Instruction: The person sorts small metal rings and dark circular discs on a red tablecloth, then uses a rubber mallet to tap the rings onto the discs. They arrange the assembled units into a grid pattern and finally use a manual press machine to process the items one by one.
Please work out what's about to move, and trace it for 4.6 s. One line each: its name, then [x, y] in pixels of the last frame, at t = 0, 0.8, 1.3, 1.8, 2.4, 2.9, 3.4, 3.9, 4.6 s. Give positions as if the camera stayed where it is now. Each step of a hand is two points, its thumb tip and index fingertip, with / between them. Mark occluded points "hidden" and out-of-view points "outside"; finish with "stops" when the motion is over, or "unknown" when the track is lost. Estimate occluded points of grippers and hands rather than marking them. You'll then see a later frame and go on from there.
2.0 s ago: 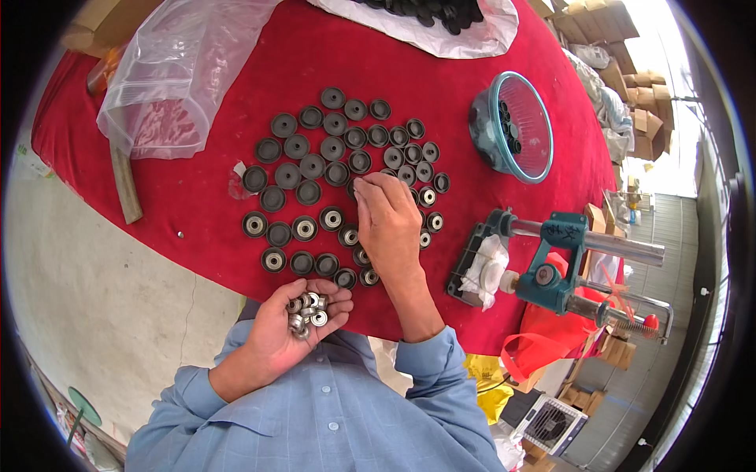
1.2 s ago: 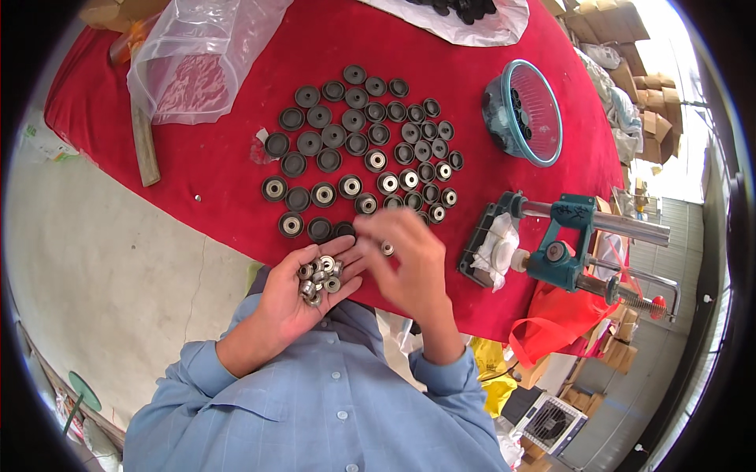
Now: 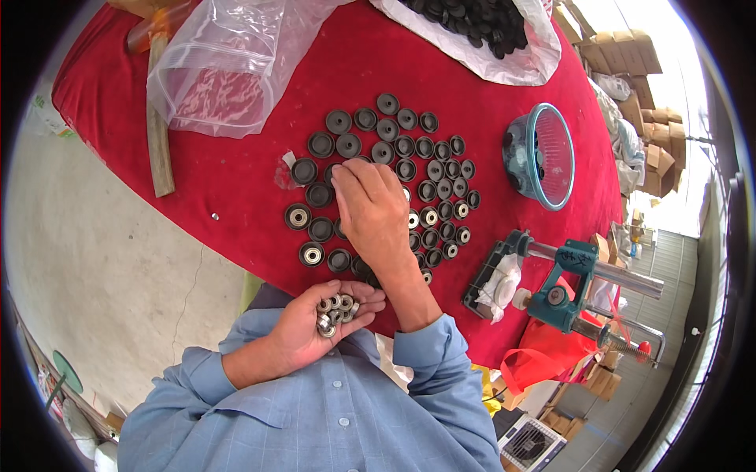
handful of metal rings: [337, 313] [331, 303] [326, 305] [332, 311] [332, 312] [327, 308] [320, 308] [326, 313] [326, 309]
small metal ring: hidden hidden [343, 298] [366, 168] stops
small metal ring: hidden hidden hidden hidden hidden hidden [338, 300] [449, 187] [446, 190]
left hand: [333, 281]/[367, 291] [329, 270]/[364, 270] [323, 275]/[359, 266] [330, 280]/[361, 285] [330, 282]/[360, 288] [325, 276]/[357, 281] [317, 274]/[346, 273] [327, 281]/[360, 283] [327, 279]/[362, 278]
right hand: [340, 185]/[336, 169] [368, 227]/[365, 198] [352, 313]/[341, 290] [370, 178]/[368, 165] [368, 191]/[361, 163] [363, 200]/[360, 163] [342, 311]/[337, 292] [442, 195]/[451, 184] [440, 211]/[444, 195]

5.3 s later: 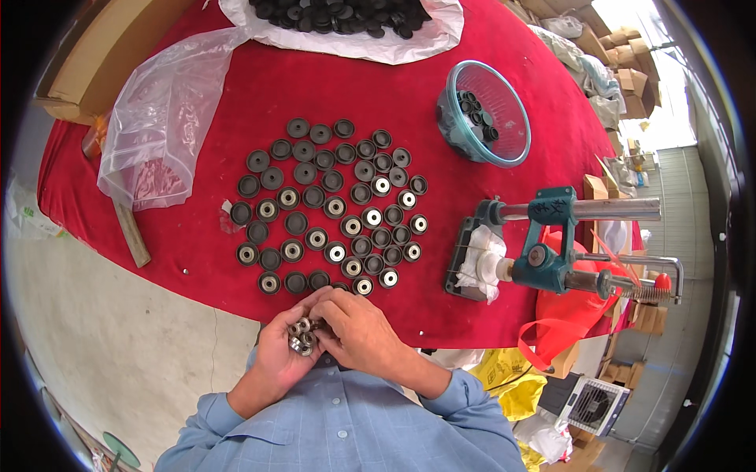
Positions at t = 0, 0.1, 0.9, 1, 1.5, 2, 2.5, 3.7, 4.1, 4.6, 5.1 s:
small metal ring: [314, 323] [313, 321] [397, 174] stops
small metal ring: hidden hidden hidden hidden hidden [319, 303] [403, 156] stops
small metal ring: hidden hidden hidden hidden hidden hidden hidden hidden [328, 303] [363, 168] [358, 172]
left hand: [296, 306]/[327, 290] [295, 306]/[327, 293] [305, 305]/[337, 296] [305, 305]/[337, 297] [290, 303]/[318, 298] [294, 307]/[327, 298] [305, 309]/[340, 304] [298, 303]/[329, 290] [304, 306]/[336, 293] [309, 309]/[341, 303] [307, 306]/[342, 302]
right hand: [319, 333]/[310, 311] [321, 335]/[310, 314] [400, 196]/[397, 175] [400, 203]/[397, 179] [319, 324]/[308, 295] [336, 314]/[322, 300] [410, 165]/[406, 152] [328, 330]/[315, 310] [345, 325]/[331, 309] [370, 176]/[369, 167] [372, 199]/[362, 175]

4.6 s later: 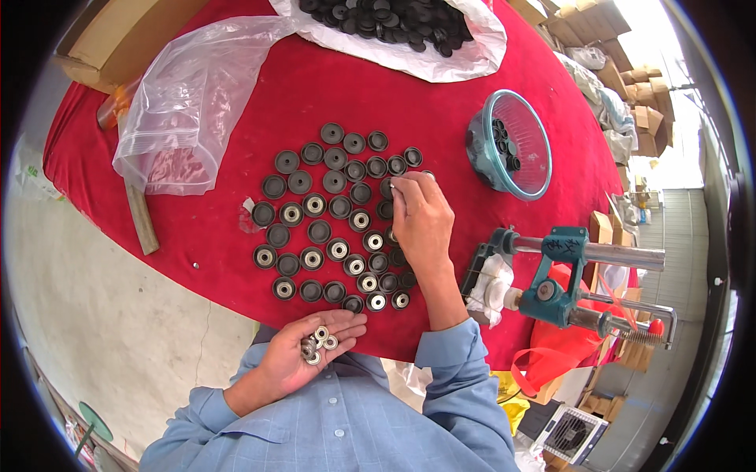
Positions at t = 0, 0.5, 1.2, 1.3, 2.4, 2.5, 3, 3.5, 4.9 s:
small metal ring: hidden hidden [319, 333] [320, 332] [330, 180] stops
small metal ring: hidden hidden hidden hidden hidden hidden hidden [313, 330] [331, 162]
left hand: [318, 317]/[350, 314] [317, 314]/[351, 313] [307, 309]/[340, 300] [308, 311]/[343, 302] [318, 317]/[352, 316] [318, 318]/[353, 317] [308, 304]/[350, 295] [305, 307]/[342, 299] [303, 295]/[352, 297]
right hand: [395, 192]/[396, 183] [393, 215]/[387, 190] [329, 347]/[319, 322] [329, 348]/[319, 323] [339, 192]/[334, 178] [348, 201]/[335, 181] [351, 295]/[343, 271] [326, 338]/[315, 320] [348, 203]/[335, 176]

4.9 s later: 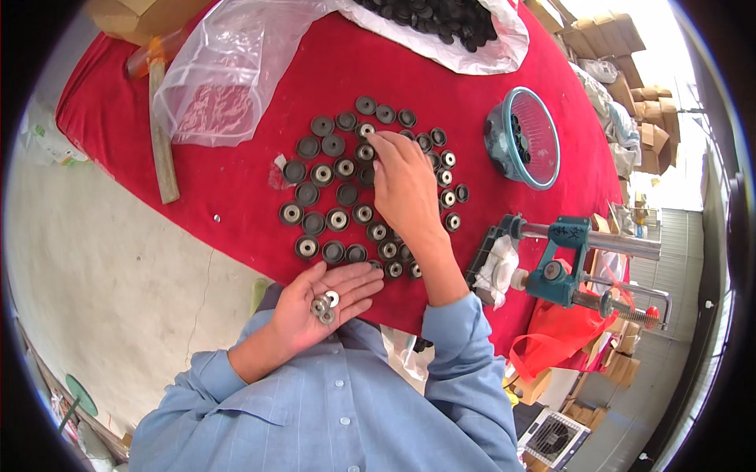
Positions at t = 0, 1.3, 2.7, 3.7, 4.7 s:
handful of metal rings: [325, 307] [327, 315] [324, 315] [319, 315] [300, 295]
small metal ring: hidden hidden [385, 131] [364, 105] [363, 104]
left hand: [321, 259]/[369, 266] [330, 276]/[370, 289] [326, 268]/[363, 284] [326, 278]/[351, 306] [293, 271]/[315, 256]
right hand: [374, 172]/[365, 146] [387, 126]/[386, 109] [387, 140]/[386, 130] [380, 134]/[366, 104] [322, 297]/[326, 267]

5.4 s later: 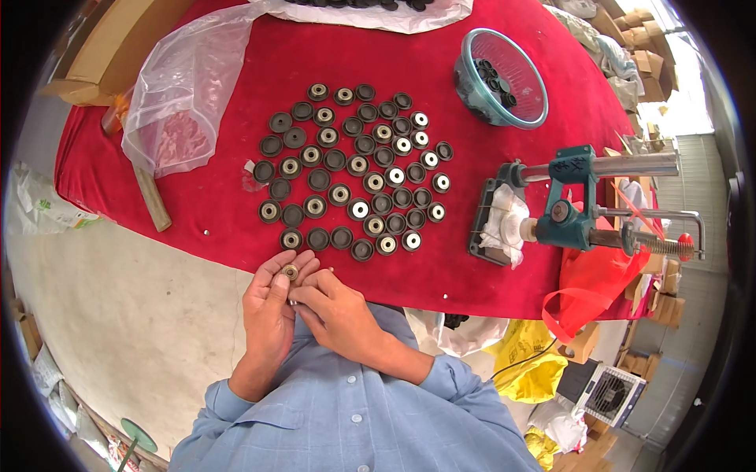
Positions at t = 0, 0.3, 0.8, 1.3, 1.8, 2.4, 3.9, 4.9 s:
orange rubber mallet: [139, 171] [139, 171] [139, 171] [139, 171] [139, 171] [139, 171] [139, 171] [160, 224]
small metal ring: [293, 302] [316, 178] [294, 136] stops
small metal ring: [289, 273] [267, 259] [250, 257] [248, 162] [282, 125] [273, 120] hidden [274, 124]
left hand: [282, 271]/[291, 252] [259, 261]/[269, 245] [250, 262]/[253, 249] [244, 168]/[248, 153] [279, 135]/[285, 121] [270, 129]/[272, 118] [271, 137]/[270, 116] [225, 264]/[206, 228]
right hand: [300, 307]/[293, 290] [322, 189]/[323, 179] [304, 149]/[297, 136] [305, 163]/[297, 140] [410, 225]/[403, 209] [380, 280]/[372, 265] [373, 261]/[368, 253] [352, 282]/[355, 235]

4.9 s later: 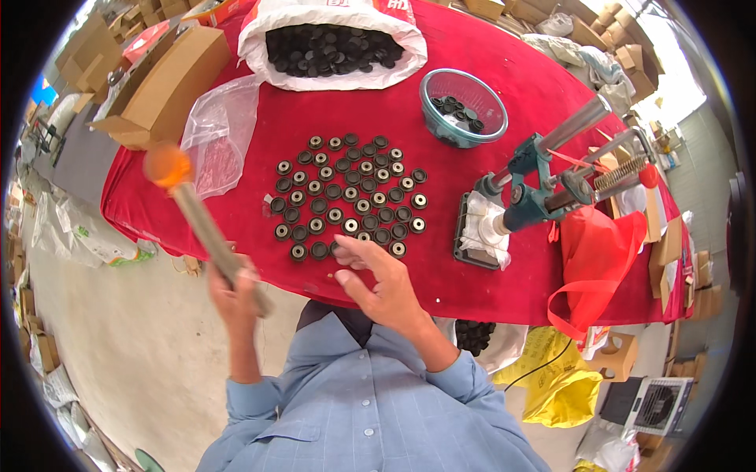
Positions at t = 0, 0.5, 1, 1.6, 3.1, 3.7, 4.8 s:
orange rubber mallet: [198, 221] [376, 172] [353, 162] [347, 153] [317, 186] [304, 178] [316, 272]
left hand: [245, 269]/[232, 243] [344, 268]/[328, 223] [311, 260]/[283, 221] [315, 259]/[288, 223] unknown
right hand: [341, 276]/[339, 236] [382, 198]/[392, 156] [367, 187]/[364, 151] [364, 184]/[362, 147] [351, 228]/[338, 182] [331, 207]/[318, 170] [354, 307]/[332, 266]

